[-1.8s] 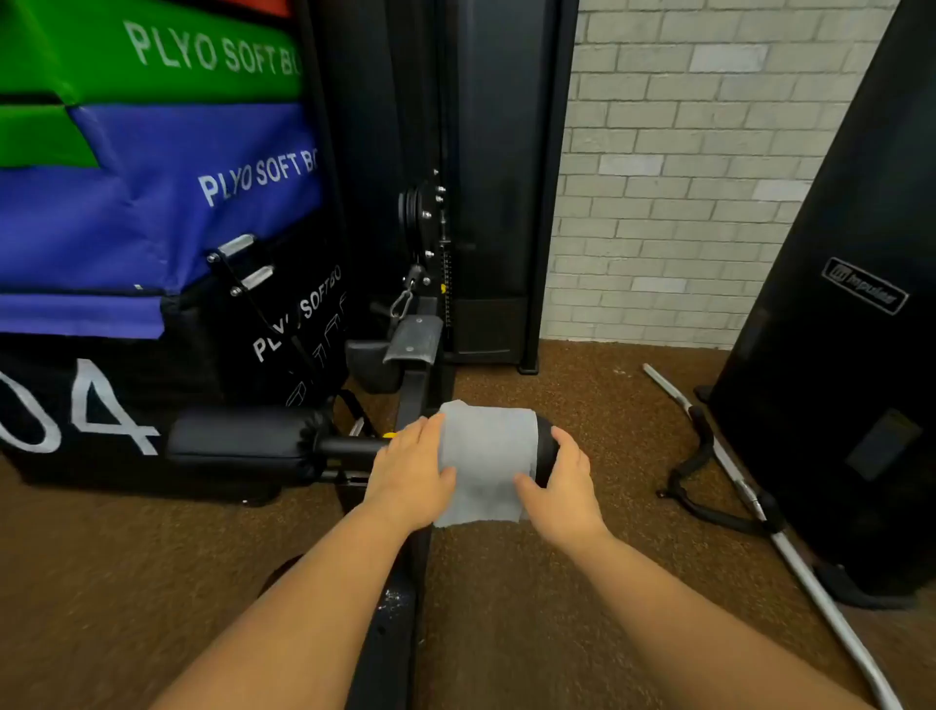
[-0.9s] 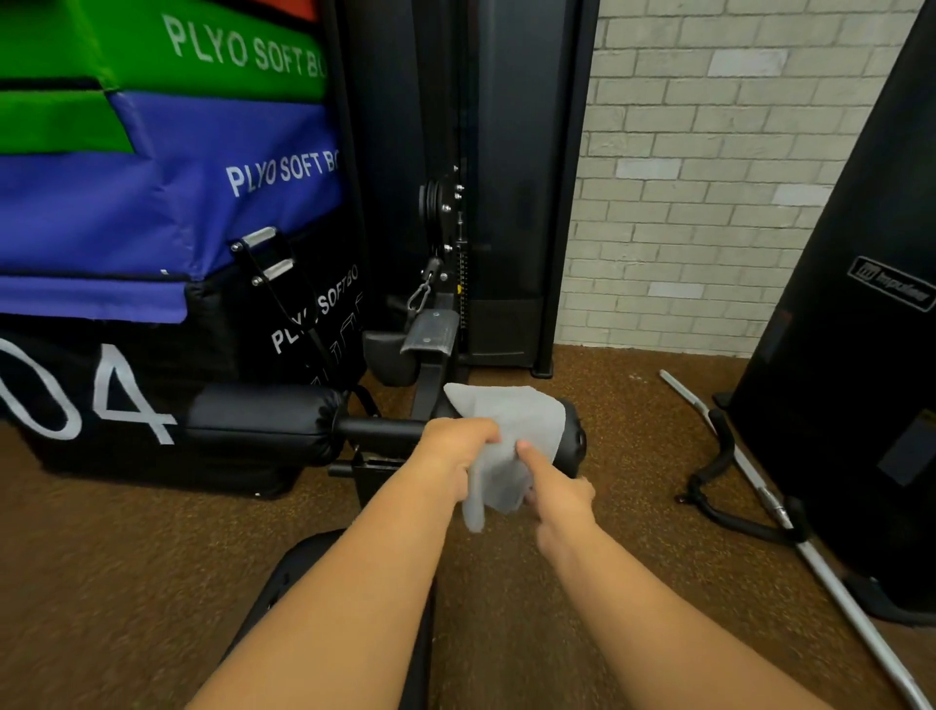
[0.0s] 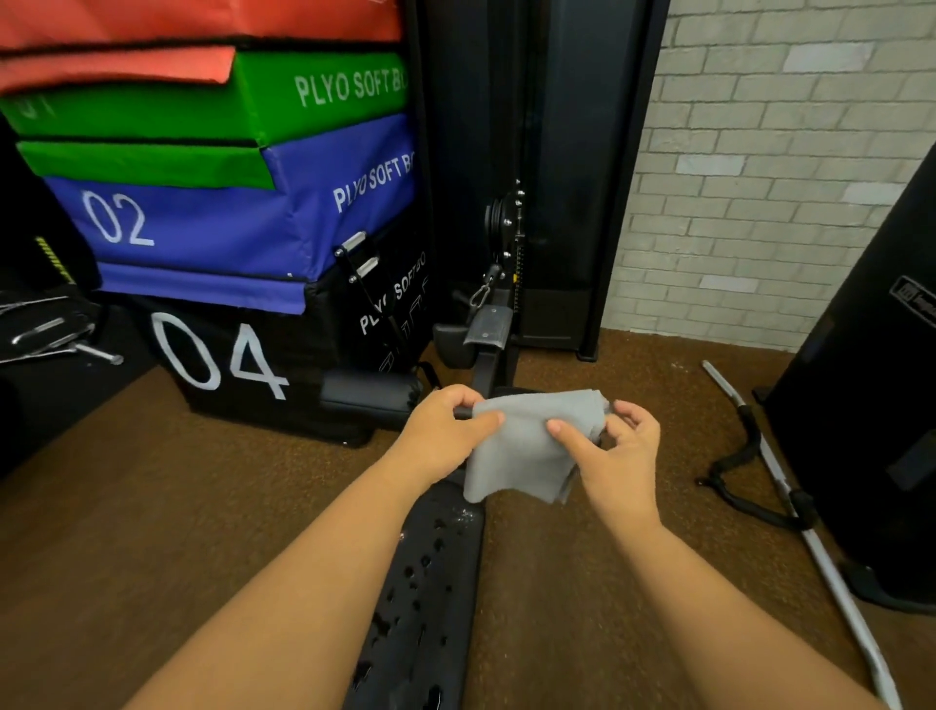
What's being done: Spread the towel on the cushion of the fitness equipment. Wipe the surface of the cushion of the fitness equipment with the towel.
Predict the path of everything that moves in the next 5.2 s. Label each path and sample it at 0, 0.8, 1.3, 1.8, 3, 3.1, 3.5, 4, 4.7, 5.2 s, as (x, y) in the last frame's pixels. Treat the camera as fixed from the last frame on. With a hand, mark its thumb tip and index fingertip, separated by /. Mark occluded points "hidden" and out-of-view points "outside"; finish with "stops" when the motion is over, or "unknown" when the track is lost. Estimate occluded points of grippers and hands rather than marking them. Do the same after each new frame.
gray towel: (529, 444) (488, 484) (501, 503) (471, 509) (419, 499) (412, 504) (427, 523) (455, 494) (431, 502) (392, 527)
left hand: (499, 410)/(492, 415) (415, 431)/(413, 423) (407, 540)/(397, 510) (408, 539)/(401, 507) (411, 555)/(396, 517) (410, 555)/(395, 517) (409, 556)/(392, 518) (407, 553)/(394, 519) (388, 588)/(354, 549) (366, 600)/(345, 545)
right hand: (552, 421)/(573, 420) (486, 465)/(495, 465) (493, 498)/(491, 490) (452, 513)/(459, 483) (399, 508)/(388, 490) (384, 519)/(384, 502) (421, 535)/(399, 530) (455, 497)/(440, 490) (428, 502)/(415, 489) (377, 542)/(364, 538)

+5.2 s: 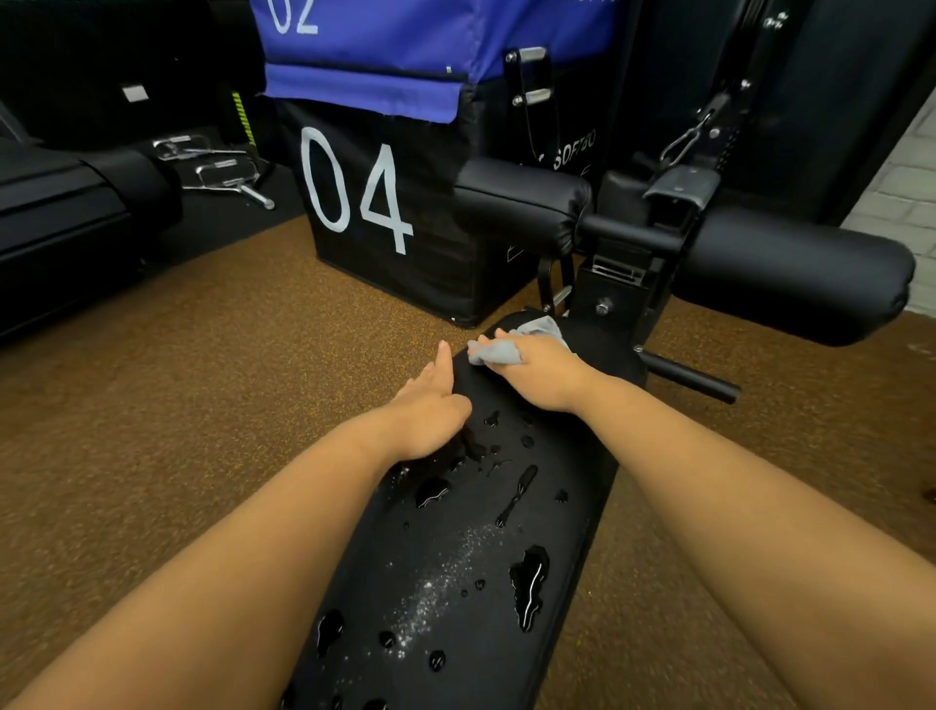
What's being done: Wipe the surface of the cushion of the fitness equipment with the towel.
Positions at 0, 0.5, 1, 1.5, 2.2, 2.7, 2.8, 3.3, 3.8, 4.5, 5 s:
gray towel: (515, 344) (554, 396) (585, 379) (612, 333) (510, 375) (488, 457) (496, 476) (570, 400) (542, 509) (536, 487) (499, 489)
left hand: (463, 411)/(450, 344) (459, 409)/(456, 359) (464, 407)/(460, 357) (489, 442)/(442, 369) (489, 517)/(397, 411) (488, 553)/(397, 415) (487, 559)/(398, 415) (427, 475)/(405, 415) (428, 437)/(412, 398) (585, 484)/(559, 418) (516, 502)/(521, 435)
right hand: (491, 357)/(472, 355) (550, 396)/(524, 416) (551, 390)/(533, 366) (606, 334)/(573, 318) (473, 377)/(475, 360) (457, 472)/(433, 498) (467, 497)/(442, 520) (554, 412)/(526, 411) (562, 503)/(520, 413) (588, 405)/(573, 372) (590, 408)/(575, 375)

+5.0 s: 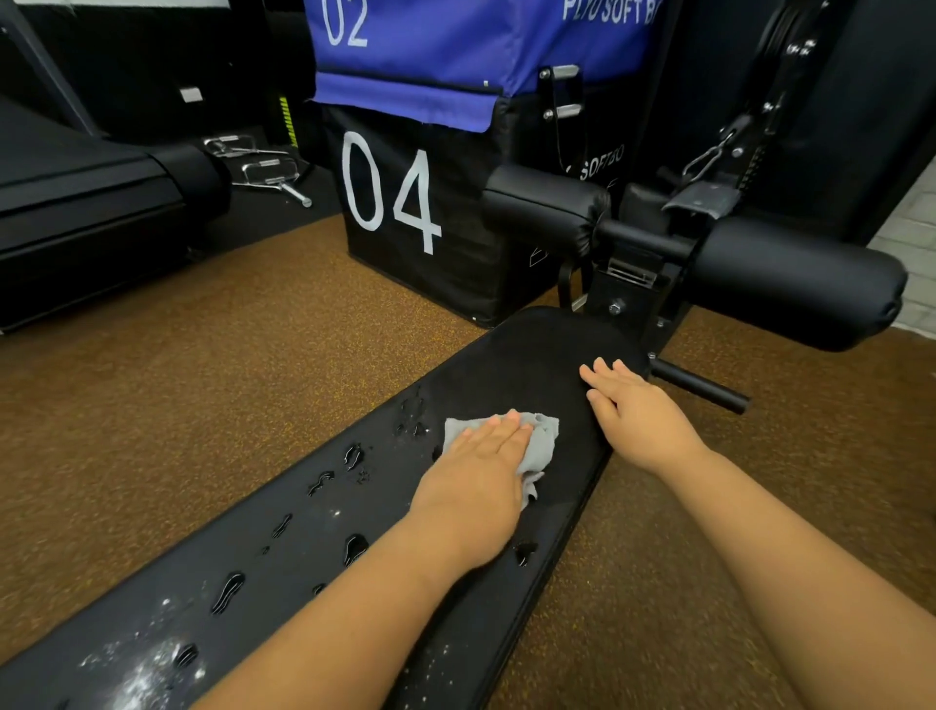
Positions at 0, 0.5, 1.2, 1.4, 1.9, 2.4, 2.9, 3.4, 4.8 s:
gray towel: (506, 448) (436, 413) (424, 460) (439, 477) (436, 526) (427, 505) (473, 549) (479, 515) (442, 546)
left hand: (520, 462)/(529, 406) (391, 422)/(446, 381) (435, 473)/(465, 425) (449, 489)/(485, 437) (415, 482)/(420, 392) (361, 436)/(378, 421) (383, 477)/(374, 423) (388, 476)/(374, 419) (379, 487)/(374, 430)
right hand: (593, 390)/(582, 362) (594, 391)/(583, 362) (594, 390)/(582, 365) (595, 389)/(583, 364) (487, 417)/(464, 388) (416, 530)/(373, 506) (488, 559)/(437, 556) (472, 539)/(436, 506) (425, 571)/(414, 533)

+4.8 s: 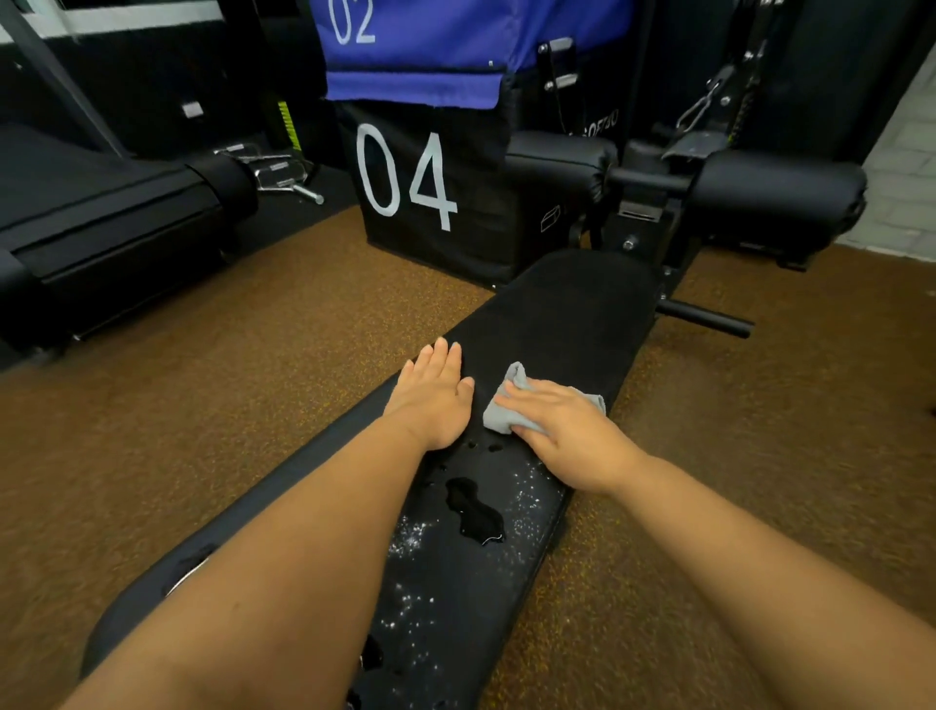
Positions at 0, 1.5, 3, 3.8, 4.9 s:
gray towel: (524, 403) (529, 372) (386, 413) (473, 445) (402, 518)
left hand: (466, 377)/(453, 341) (450, 424)/(461, 379) (330, 497)/(314, 437) (328, 502)/(319, 441) (328, 501)/(322, 441)
right hand: (515, 419)/(500, 401) (522, 382)/(513, 392) (377, 428)/(359, 429) (480, 463)/(464, 465) (391, 529)/(377, 558)

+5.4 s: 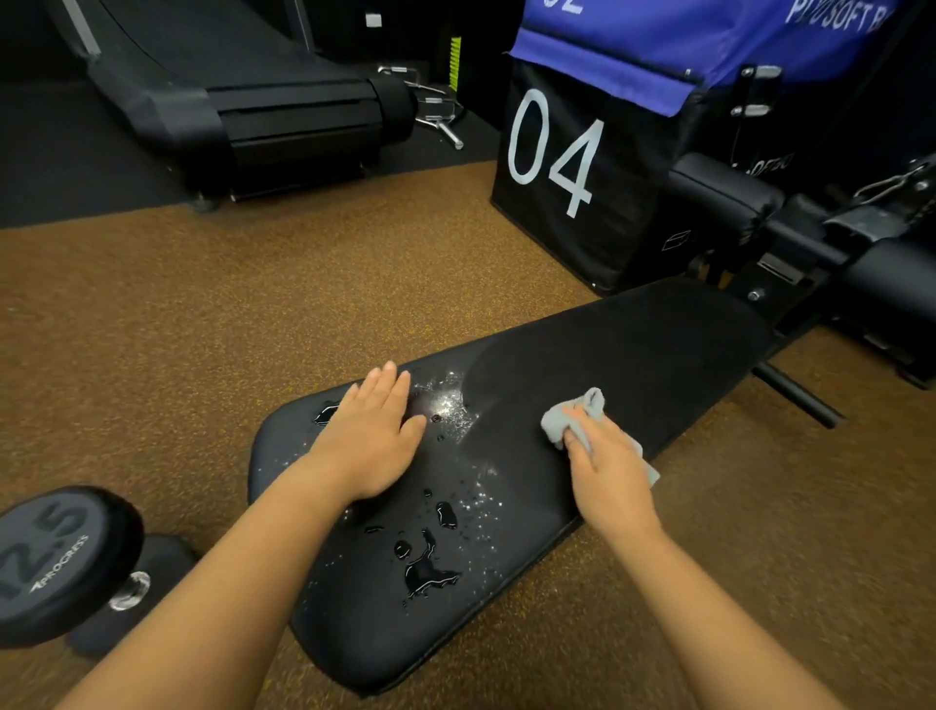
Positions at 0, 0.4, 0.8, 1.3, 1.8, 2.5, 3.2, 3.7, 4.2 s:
gray towel: (585, 426) (528, 411) (489, 356) (459, 391) (447, 382) (381, 392) (326, 443) (312, 470) (334, 450)
left hand: (418, 411)/(404, 364) (404, 433)/(379, 383) (400, 432)/(376, 380) (426, 383)/(412, 327) (500, 392)/(489, 352) (367, 404)/(397, 396) (347, 455)/(370, 422) (264, 417)/(277, 383) (253, 404)/(295, 397)
right hand: (575, 434)/(558, 433) (529, 417)/(508, 430) (485, 355)/(471, 371) (485, 362)/(479, 316) (544, 403)/(544, 371) (545, 406)/(544, 374) (544, 407)/(543, 375) (284, 482)/(269, 426) (278, 476)/(302, 407)

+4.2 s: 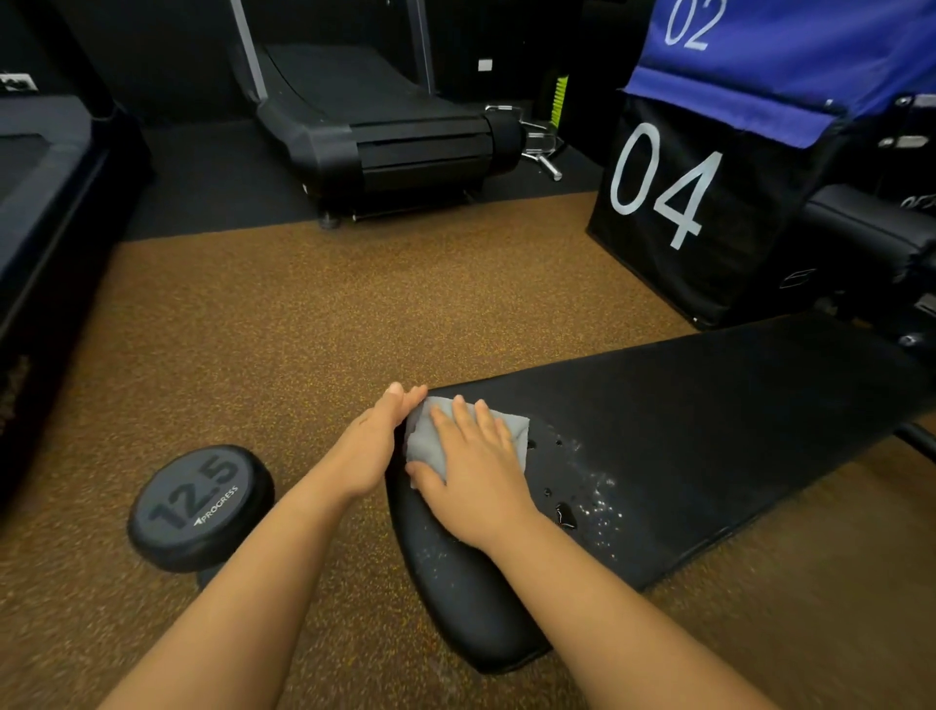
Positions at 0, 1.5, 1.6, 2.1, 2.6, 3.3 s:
gray towel: (462, 441) (528, 400) (525, 406) (537, 509) (638, 428) (572, 519)
left hand: (399, 388)/(428, 389) (467, 456)/(454, 397) (470, 457)/(456, 395) (471, 459)/(461, 398) (489, 462)/(476, 408) (489, 470)/(478, 412)
right hand: (415, 456)/(436, 398) (523, 419)/(520, 388) (531, 426)/(515, 399) (544, 533)/(500, 519) (639, 446)/(623, 415) (592, 543)/(559, 521)

